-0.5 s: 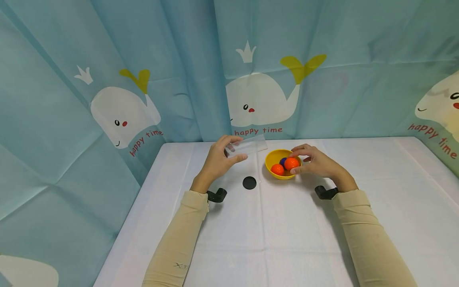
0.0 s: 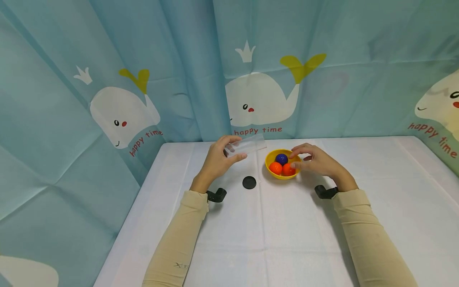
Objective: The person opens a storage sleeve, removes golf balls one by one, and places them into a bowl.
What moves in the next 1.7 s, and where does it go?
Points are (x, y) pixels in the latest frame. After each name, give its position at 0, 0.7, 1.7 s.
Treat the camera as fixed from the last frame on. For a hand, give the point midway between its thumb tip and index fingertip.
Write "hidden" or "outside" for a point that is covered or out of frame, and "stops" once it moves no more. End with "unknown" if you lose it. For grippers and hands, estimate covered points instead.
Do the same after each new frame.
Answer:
clear plastic storage sleeve: (245, 144) (241, 140) (233, 141)
left hand: (245, 147) (240, 144) (236, 142)
right hand: (291, 162) (282, 153) (250, 174)

